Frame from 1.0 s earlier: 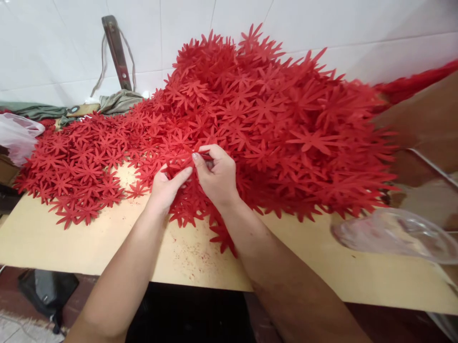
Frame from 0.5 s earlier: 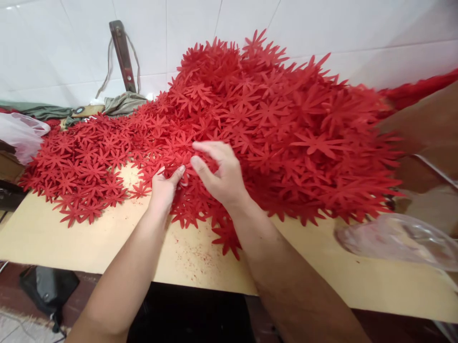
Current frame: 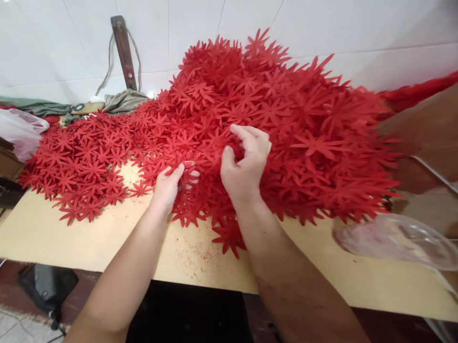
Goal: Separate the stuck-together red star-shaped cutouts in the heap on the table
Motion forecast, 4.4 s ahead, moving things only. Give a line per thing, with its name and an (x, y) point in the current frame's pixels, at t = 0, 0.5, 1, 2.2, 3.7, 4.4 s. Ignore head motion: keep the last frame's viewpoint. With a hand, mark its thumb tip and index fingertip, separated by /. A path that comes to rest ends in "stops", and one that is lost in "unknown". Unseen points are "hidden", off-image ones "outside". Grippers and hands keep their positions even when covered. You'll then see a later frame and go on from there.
thin stack of red star-shaped cutouts: (184, 159) (195, 157) (194, 159) (181, 160) (176, 156) (181, 159)
left hand: (185, 163)/(192, 165) (202, 168)/(197, 171) (191, 160)/(185, 174) (188, 159)/(183, 169) (180, 160)/(176, 164) (190, 161)/(188, 170)
right hand: (226, 145)/(226, 128) (205, 149)/(208, 154) (209, 147)/(213, 151) (183, 165)/(182, 165) (187, 160)/(188, 148) (194, 156)/(196, 141)

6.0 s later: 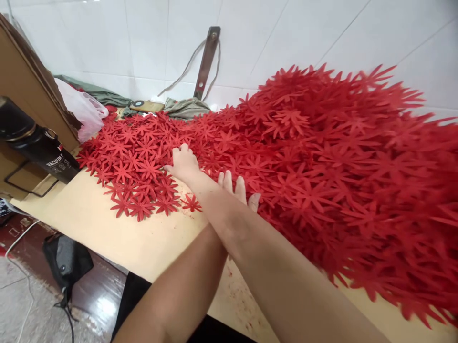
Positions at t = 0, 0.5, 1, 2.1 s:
thick stack of red star-shaped cutouts: hidden (180, 146) (172, 140) (303, 246)
left hand: (256, 196)/(241, 177) (246, 190)/(236, 171) (243, 183)/(236, 167) (295, 214)/(331, 243)
right hand: (165, 166)/(173, 154) (180, 143)/(178, 147) (172, 136)/(171, 144) (360, 220)/(343, 205)

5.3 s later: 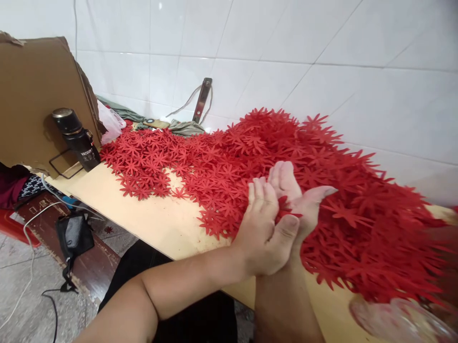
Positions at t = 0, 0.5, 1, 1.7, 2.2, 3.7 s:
thick stack of red star-shaped cutouts: (283, 207) (293, 204) (257, 203) (239, 204) hidden (228, 197)
left hand: (299, 213)/(273, 177) (307, 208)/(280, 171) (250, 185)/(254, 173) (229, 181)/(246, 172) (240, 185)/(251, 175) (222, 185)/(234, 187)
right hand: (338, 190)/(280, 163) (318, 193)/(284, 160) (261, 192)/(259, 173) (251, 191)/(231, 171) (245, 180)/(235, 162) (354, 260)/(355, 266)

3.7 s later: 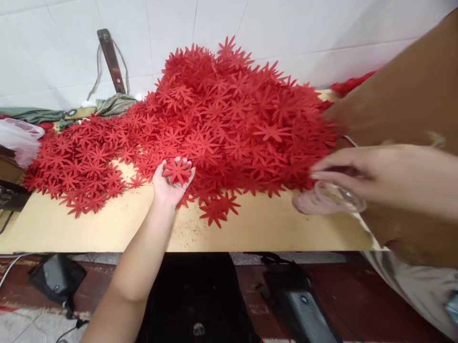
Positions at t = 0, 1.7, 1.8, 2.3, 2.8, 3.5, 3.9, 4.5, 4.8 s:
thick stack of red star-shaped cutouts: (177, 171) (181, 157) (183, 157) (186, 159) (182, 153) (200, 143) (184, 153) (197, 145) (200, 142)
left hand: (167, 162)/(178, 160) (170, 158)/(168, 159) (169, 158)/(167, 161) (187, 153)/(180, 157) (180, 154)/(175, 161) (180, 148)/(165, 162) (177, 154)/(167, 159) (169, 145)/(165, 143) (175, 149)/(170, 152)
right hand: (282, 177)/(284, 181) (188, 145)/(195, 152) (190, 144)/(196, 151) (189, 150)/(194, 149) (178, 157)/(184, 146) (193, 146)/(201, 145) (181, 157)/(187, 153) (190, 149)/(196, 149) (193, 147)/(202, 147)

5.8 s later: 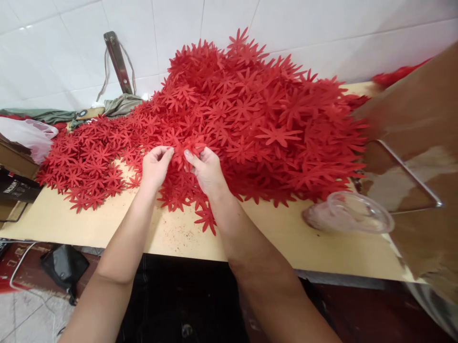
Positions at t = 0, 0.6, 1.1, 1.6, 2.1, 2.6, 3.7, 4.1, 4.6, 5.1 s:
thick stack of red star-shaped cutouts: (189, 148) (192, 148) (184, 153) (187, 154) (188, 153) (178, 161) (182, 164) (178, 161) stops
left hand: (176, 147)/(172, 153) (162, 148)/(154, 140) (159, 140)/(156, 141) (184, 155)/(182, 154) (152, 147)/(144, 141) (178, 155)/(172, 156) (189, 163)/(187, 156) (174, 154)/(175, 155) (178, 156)/(172, 159) (157, 147)/(149, 141)
right hand: (184, 151)/(190, 151) (183, 151)/(192, 152) (178, 155)/(188, 156) (186, 149)/(190, 157) (179, 156)/(191, 158) (170, 168)/(177, 162) (183, 152)/(187, 167) (169, 164)/(175, 161) (165, 169)/(172, 167) (173, 161)/(181, 168)

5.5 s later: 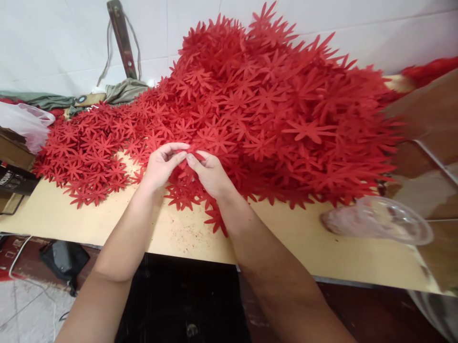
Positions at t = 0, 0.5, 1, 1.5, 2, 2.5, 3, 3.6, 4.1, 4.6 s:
thick stack of red star-shaped cutouts: (190, 155) (190, 155) (190, 155) (189, 153) (194, 156) (187, 153) (192, 152) (192, 150) (196, 148) (189, 150)
left hand: (191, 154)/(186, 147) (192, 152)/(189, 152) (192, 151)/(182, 153) (161, 138)/(157, 141) (191, 151)/(189, 152) (164, 140)/(156, 138) (167, 139)/(166, 140) (182, 146)/(184, 145) (189, 151)/(181, 151) (191, 157)/(188, 148)
right hand: (186, 156)/(183, 160) (186, 152)/(197, 167) (188, 152)/(191, 160) (186, 157)/(194, 166) (193, 149)/(191, 159) (188, 154)/(190, 155) (196, 147)/(199, 151) (198, 146)/(200, 145) (223, 137)/(215, 136) (189, 155)/(191, 143)

